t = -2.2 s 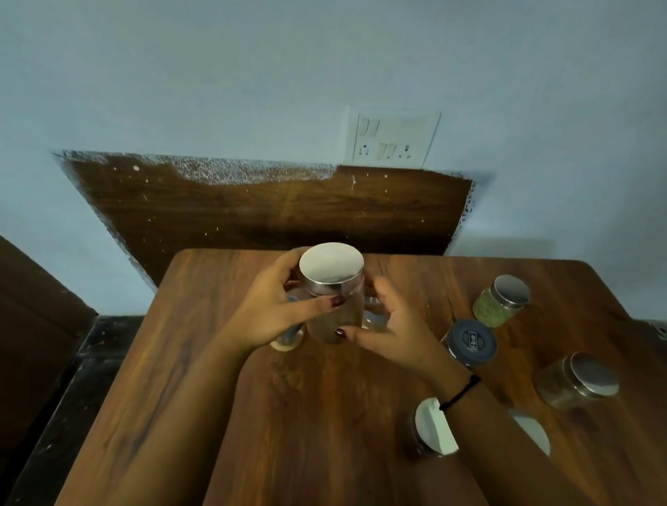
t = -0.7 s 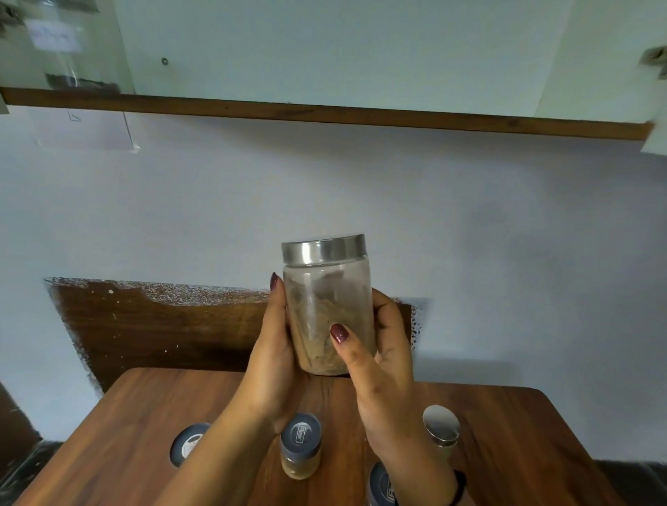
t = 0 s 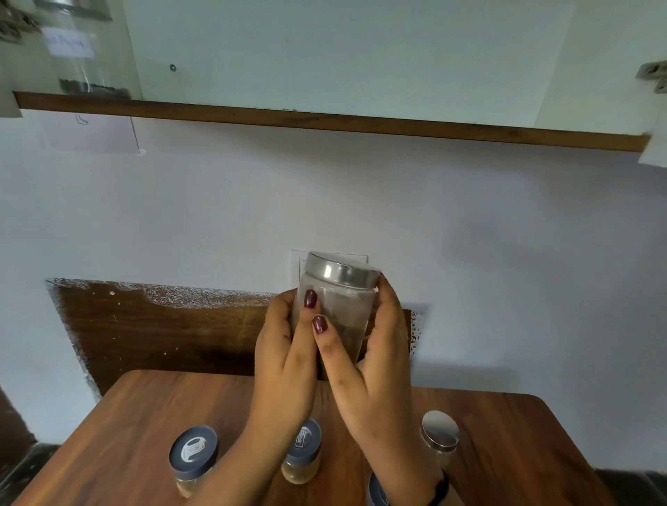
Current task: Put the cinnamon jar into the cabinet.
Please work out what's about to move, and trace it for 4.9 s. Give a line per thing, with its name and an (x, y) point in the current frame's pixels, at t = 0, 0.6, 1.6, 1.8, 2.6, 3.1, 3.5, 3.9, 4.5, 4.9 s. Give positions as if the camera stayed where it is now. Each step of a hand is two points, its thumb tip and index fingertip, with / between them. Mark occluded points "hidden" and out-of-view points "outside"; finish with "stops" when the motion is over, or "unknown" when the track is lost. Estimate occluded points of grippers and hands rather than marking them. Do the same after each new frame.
cinnamon jar with steel lid: (336, 310) (338, 321) (320, 314) (324, 308) (322, 307) (294, 302) (254, 287) (180, 208) (147, 106) (120, 36)
left hand: (312, 299)/(322, 305) (290, 300)/(342, 309) (305, 313)/(325, 311) (290, 308)/(316, 304) (290, 313)/(323, 319) (258, 307)/(294, 310) (221, 289)/(261, 292) (154, 217)/(204, 220) (101, 108)/(124, 90) (97, 74)/(84, 33)
right hand: (322, 316)/(365, 266) (361, 322)/(349, 288) (332, 334)/(343, 294) (346, 330)/(343, 293) (355, 324)/(349, 289) (332, 314)/(329, 280) (290, 302)/(286, 268) (175, 252)/(205, 195) (134, 149)/(170, 105) (111, 71)/(146, 34)

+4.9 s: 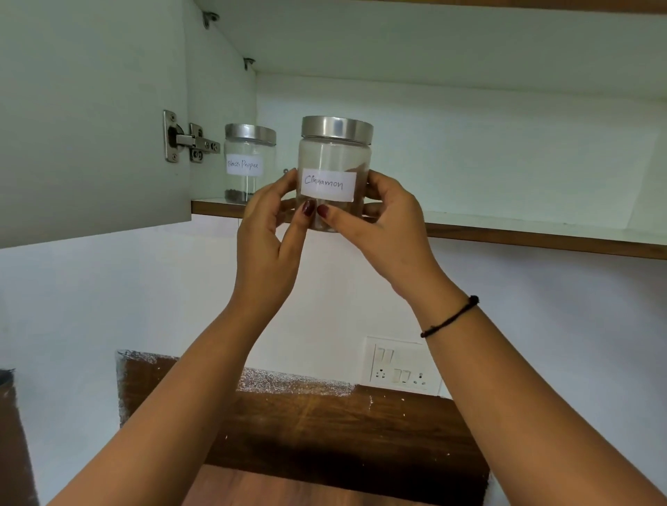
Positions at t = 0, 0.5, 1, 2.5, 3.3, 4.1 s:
cinnamon jar with steel lid: (332, 174) (313, 162) (310, 168) (302, 171) (305, 171) hidden
left hand: (302, 201)/(294, 169) (291, 185)/(283, 156) (293, 196)/(282, 170) (288, 198)/(284, 184) (315, 215)/(319, 205) (431, 404)/(434, 388)
right hand: (322, 202)/(346, 170) (304, 185)/(326, 159) (303, 188)/(325, 170) (293, 189)/(324, 206) (359, 207)/(354, 218) (534, 431)/(527, 431)

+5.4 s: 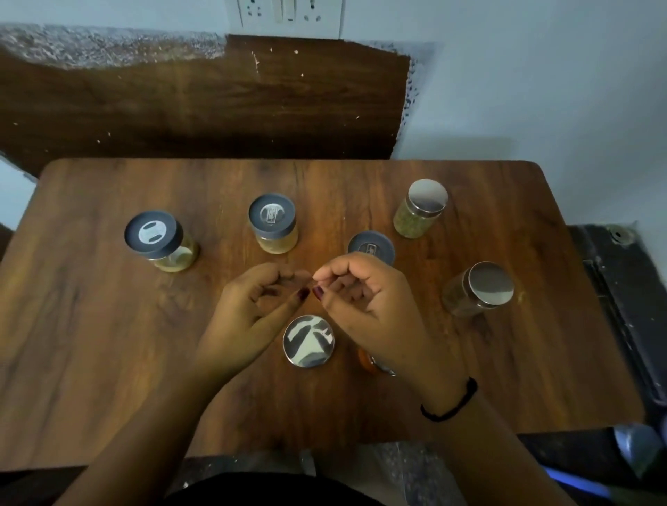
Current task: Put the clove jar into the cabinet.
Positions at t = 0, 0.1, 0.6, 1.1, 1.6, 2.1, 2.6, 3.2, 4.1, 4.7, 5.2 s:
cloves jar with steel lid: (308, 341) (308, 341) (305, 340) (303, 339) (287, 303) (255, 245) (198, 144) (164, 51) (163, 6) outside outside
left hand: (300, 291)/(311, 278) (300, 307)/(304, 287) (319, 359)/(312, 303) (314, 365)/(303, 319) (301, 331)/(287, 272) (281, 279)/(247, 192) (230, 128)/(198, 30) outside (153, 26)/(271, 16) outside/(255, 6) outside
right hand: (323, 287)/(320, 276) (318, 305)/(312, 285) (318, 355)/(310, 296) (315, 344)/(305, 298) (309, 318)/(298, 258) (282, 279)/(290, 200) (259, 251)/(332, 90) (201, 219)/(318, 30) (181, 120)/(292, 14) (202, 96)/outside (195, 87)/outside

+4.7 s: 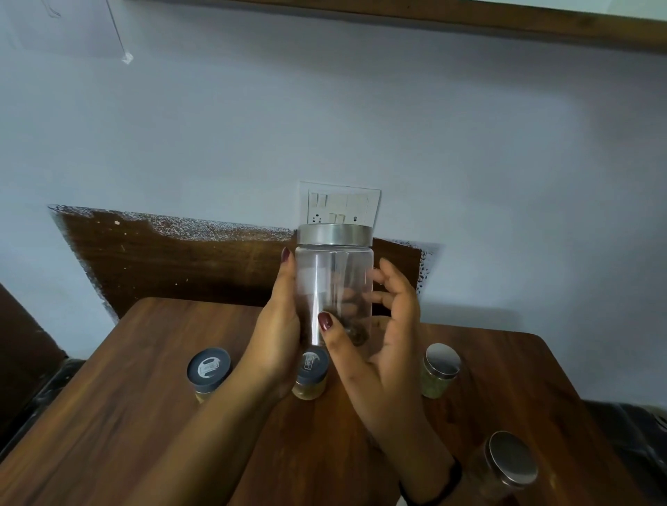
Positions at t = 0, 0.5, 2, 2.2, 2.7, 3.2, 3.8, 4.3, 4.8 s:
cloves jar with steel lid: (335, 286) (348, 284) (341, 281) (342, 279) (333, 256) (330, 172) (301, 56) outside outside
left hand: (288, 252)/(347, 267) (304, 255)/(345, 266) (297, 269)/(318, 261) (297, 261)/(328, 268) (287, 239)/(298, 218) (273, 195)/(254, 121) (236, 91)/outside outside outside
right hand: (328, 316)/(386, 261) (331, 317)/(390, 258) (311, 327)/(368, 264) (315, 325)/(367, 265) (302, 301)/(355, 241) (279, 209)/(357, 133) (245, 74)/outside outside outside

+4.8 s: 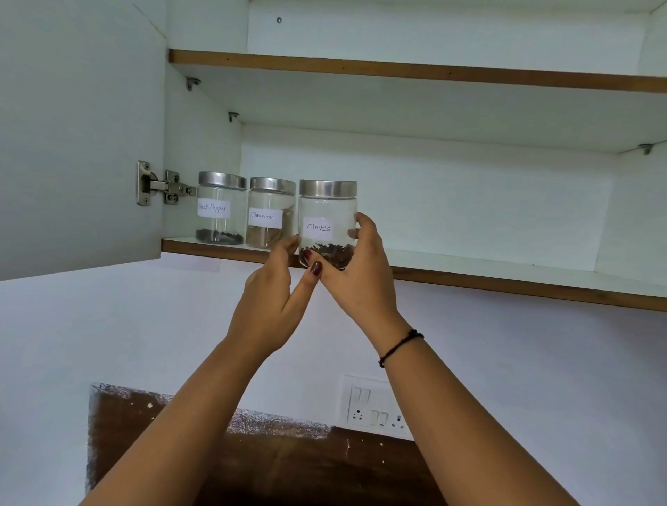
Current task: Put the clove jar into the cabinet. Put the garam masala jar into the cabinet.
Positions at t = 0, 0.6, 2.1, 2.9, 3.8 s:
left hand: (317, 262)/(297, 234) (310, 258)/(300, 237) (320, 266)/(337, 261) (253, 441)/(275, 434) outside
right hand: (308, 252)/(354, 213) (304, 240)/(344, 224) (365, 268)/(351, 272) (312, 476)/(304, 473) outside

